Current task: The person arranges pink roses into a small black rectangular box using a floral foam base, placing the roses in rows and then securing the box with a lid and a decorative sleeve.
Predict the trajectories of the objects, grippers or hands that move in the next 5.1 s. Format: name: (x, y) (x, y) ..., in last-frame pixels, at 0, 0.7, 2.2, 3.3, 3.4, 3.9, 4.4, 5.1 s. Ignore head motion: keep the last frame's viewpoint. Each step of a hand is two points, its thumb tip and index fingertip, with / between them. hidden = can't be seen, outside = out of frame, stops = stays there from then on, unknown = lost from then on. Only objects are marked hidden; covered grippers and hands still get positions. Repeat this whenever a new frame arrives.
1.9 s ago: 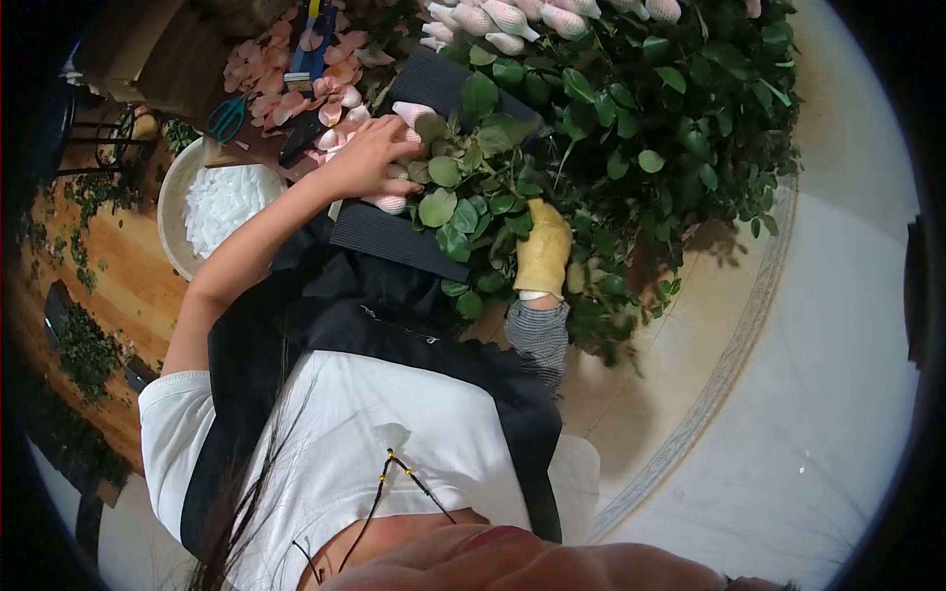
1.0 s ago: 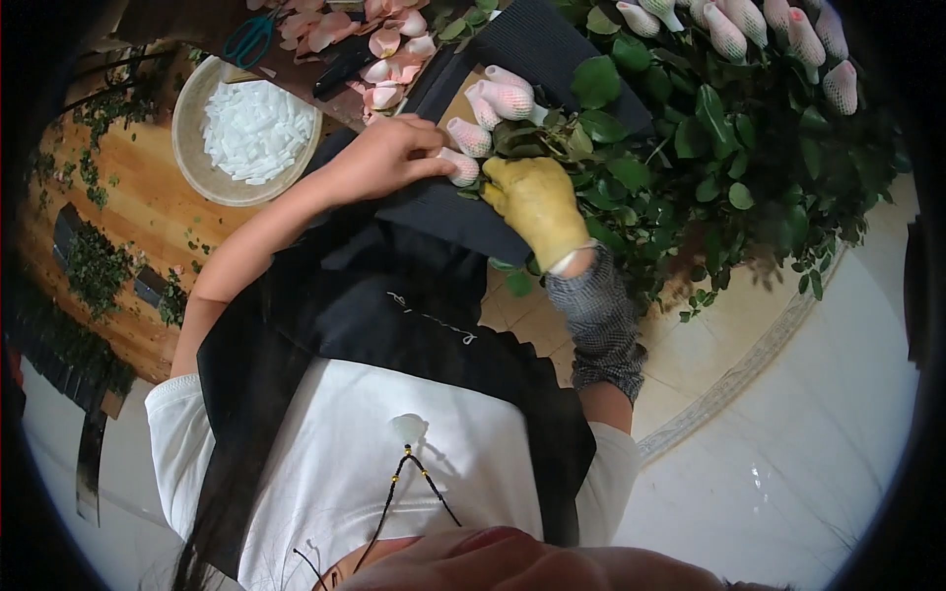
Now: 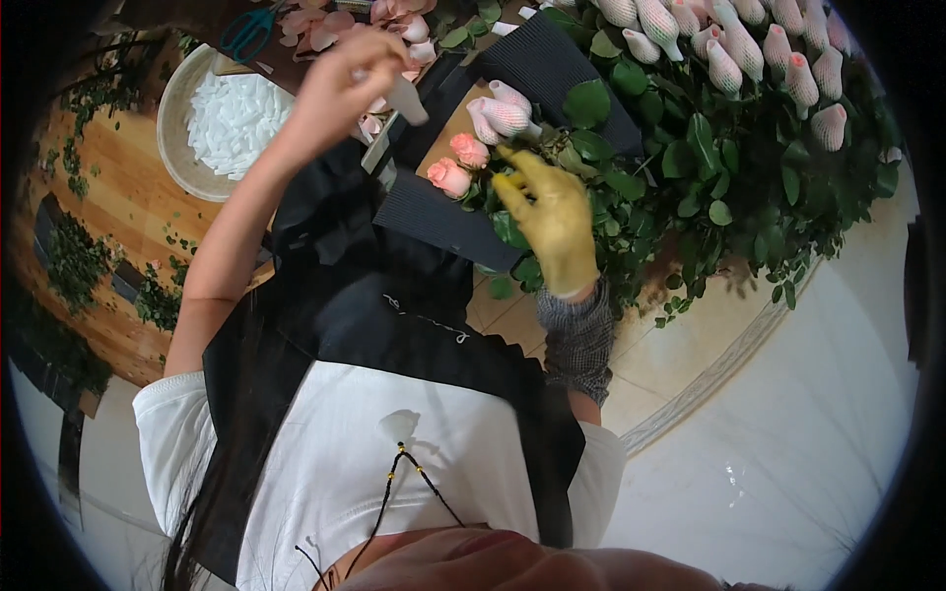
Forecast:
white foam bud net: (510, 98) (510, 98) (419, 56) hidden hidden hidden hidden hidden
left hand: (398, 68)/(403, 59) (405, 51)/(409, 64) (403, 26)/(402, 15) (396, 103)/(398, 93) (472, 123)/(472, 110) (491, 140)/(494, 120) (495, 130)/(501, 117) (496, 128)/(496, 119)
right hand: (493, 177)/(513, 180) (501, 156)/(514, 159) (529, 139)/(543, 139) (519, 135)/(525, 117) (522, 145)/(529, 125) (527, 147)/(533, 129) stops

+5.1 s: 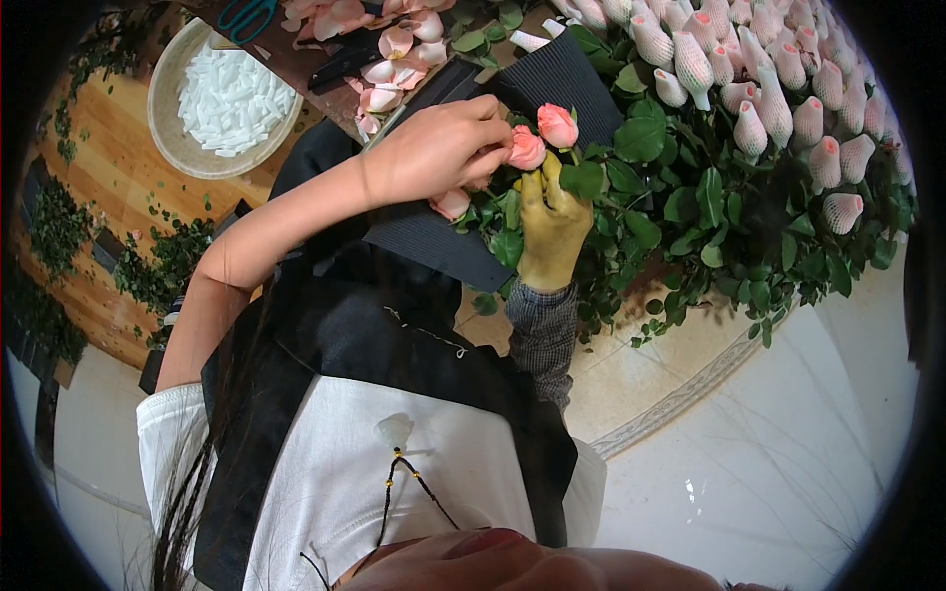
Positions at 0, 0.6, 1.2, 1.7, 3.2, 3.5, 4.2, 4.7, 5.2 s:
bunch of pink roses: (523, 168) (521, 167) (516, 169) (525, 165) (519, 167) (511, 154) (491, 127) (482, 136) (479, 142)
left hand: (504, 151)/(504, 140) (515, 153)/(507, 158) (425, 74)/(417, 60) (454, 238)/(461, 217) (461, 193)/(470, 181) (464, 184)/(471, 173) (484, 117)/(486, 78) (487, 120)/(481, 79) (481, 122)/(471, 79)
right hand: (535, 169)/(537, 152) (534, 165)/(542, 152) (533, 175)/(537, 176) (536, 177)/(550, 183) (460, 203)/(481, 173) (495, 170)/(506, 166) (518, 149)/(531, 143) (525, 128)/(533, 130) (519, 142)/(533, 116)

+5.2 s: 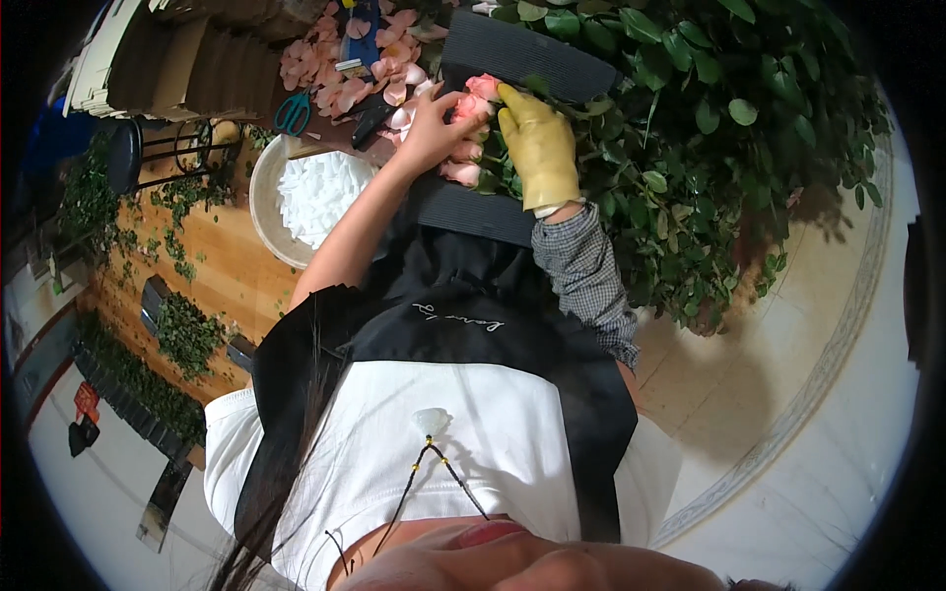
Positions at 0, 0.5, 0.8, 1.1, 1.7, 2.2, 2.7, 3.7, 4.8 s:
bunch of pink roses: (488, 133) (490, 132) (624, 167) stops
black corrugated wrapping sleeve: (491, 133) (491, 133) (491, 133) (491, 133) (491, 133) (491, 133) (512, 126) (487, 136) (485, 132)
brown cardboard divider: hidden hidden hidden (195, 55) (477, 132) (473, 124) (479, 121) hidden hidden
left hand: (482, 118)/(463, 95) (449, 98)/(462, 92) (174, 68)/(165, 58) (206, 62)/(181, 67) (472, 133)/(442, 137) (475, 165)/(494, 101) (472, 144)/(489, 104) (458, 176)/(470, 134) (377, 134)/(365, 97)
right hand: (502, 109)/(500, 85) (484, 159)/(496, 129) (486, 163)/(496, 131) (480, 172)/(500, 140) (500, 134)/(488, 129) (481, 139)/(498, 128) (515, 179)/(554, 117) (523, 130)/(521, 115) (497, 161)/(478, 129)

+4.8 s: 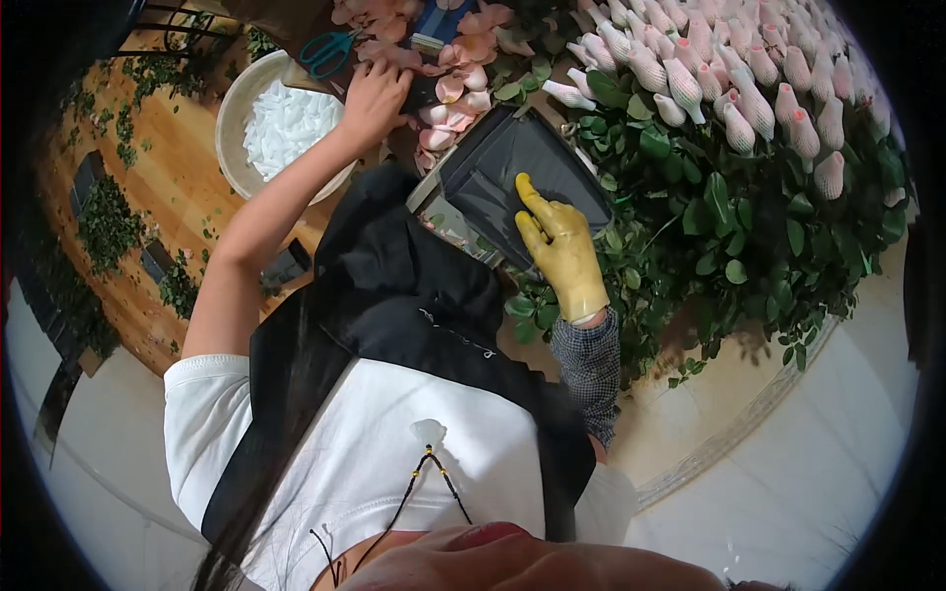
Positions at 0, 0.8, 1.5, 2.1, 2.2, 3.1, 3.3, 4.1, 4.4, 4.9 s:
black corrugated wrapping sleeve: (525, 185) (527, 185) (509, 181) (523, 183) (524, 180) (546, 205) (541, 196) stops
black stapler: (414, 93) (455, 180) (416, 191) (473, 123) (477, 112) (570, 291) (553, 280) (589, 311) (457, 219) (416, 95)
left hand: (402, 113)/(411, 70) (404, 199)/(428, 161) (390, 180)/(420, 160) (475, 118)/(469, 136) (475, 106)/(467, 123) (519, 237)/(575, 216) (515, 225)/(544, 216) (384, 141)/(389, 122) (452, 245)/(446, 197) (411, 122)/(412, 78)
right hand: (522, 217)/(521, 180) (522, 213)/(521, 179) (530, 215)/(530, 179) (530, 217)/(527, 191) (526, 216)/(523, 192) (542, 301)/(544, 312) (536, 303)/(550, 311) (564, 329)/(559, 311) (438, 281)/(462, 255) (452, 8)/(446, 22)

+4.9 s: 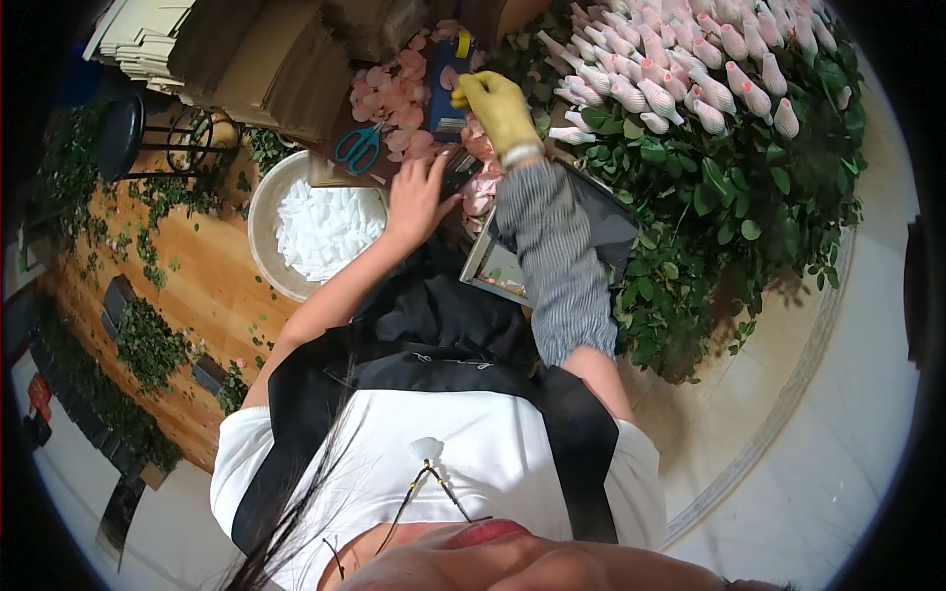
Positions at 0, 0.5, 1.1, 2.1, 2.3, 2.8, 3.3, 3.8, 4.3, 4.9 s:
bunch of pink roses: (658, 281) (658, 281) (658, 281) (658, 281) (658, 281) (658, 281) (661, 304) (706, 341) (719, 380) (716, 403)
black corrugated wrapping sleeve: (591, 222) (591, 222) (591, 222) (591, 222) (591, 222) (591, 222) (570, 225) (687, 318) (705, 363) (710, 380)
left hand: (453, 195)/(445, 156) (417, 189)/(416, 175) (424, 147)/(424, 145) (637, 216)/(679, 206) (568, 273)/(606, 284) (618, 230)/(640, 221) (492, 218)/(479, 207) (666, 322)/(690, 279) (675, 359)/(711, 289) (670, 364)/(712, 294)
right hand: (465, 87)/(461, 100) (584, 177)/(567, 202) (465, 74)/(462, 80) (632, 295)/(615, 307) (612, 297)/(599, 305) (569, 284)/(564, 282) (580, 290)/(569, 278) (650, 317)/(646, 306) (663, 354)/(661, 343) (653, 384)/(652, 375)

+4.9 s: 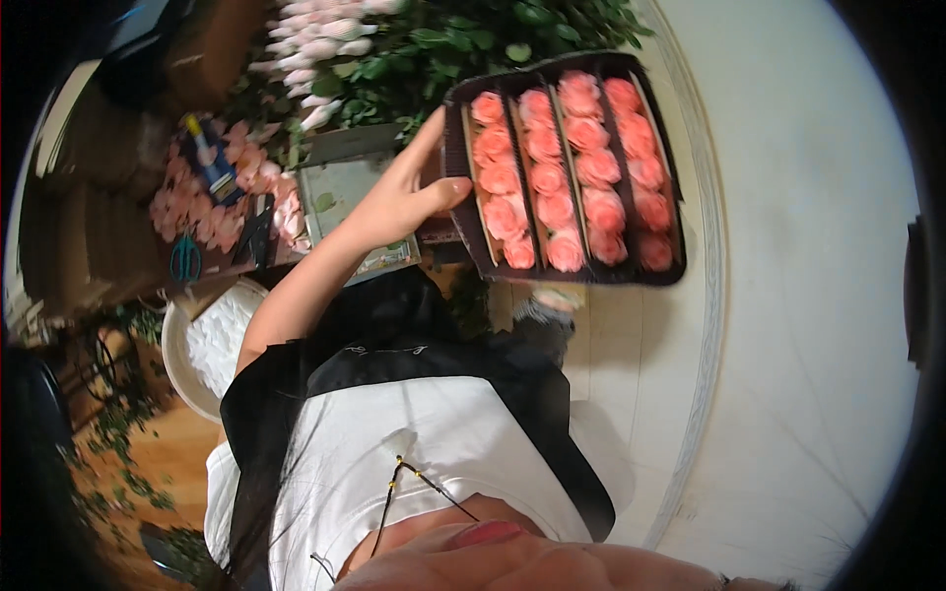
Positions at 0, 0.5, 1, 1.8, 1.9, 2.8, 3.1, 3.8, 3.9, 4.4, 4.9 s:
bunch of pink roses: (565, 174) (591, 277) (283, 585) (314, 537) (314, 537) (314, 537) hidden hidden hidden hidden hidden
black corrugated wrapping sleeve: (565, 171) (488, 174) (309, 386) (299, 444) (299, 444) (299, 444) hidden hidden hidden hidden hidden
left hand: (466, 183)/(458, 103) (411, 322)/(328, 226) (386, 448)/(339, 464) (343, 439)/(341, 439) (360, 432)/(359, 429) (243, 319)/(234, 309) (81, 190)/(76, 186) unknown
right hand: (549, 229)/(544, 224) (445, 193)/(439, 184) (291, 386)/(285, 377) (305, 441)/(299, 438) (315, 429)/(310, 425) (401, 206)/(398, 177) (339, 202)/(335, 174) (358, 200)/(351, 177) (362, 202)/(354, 186) unknown

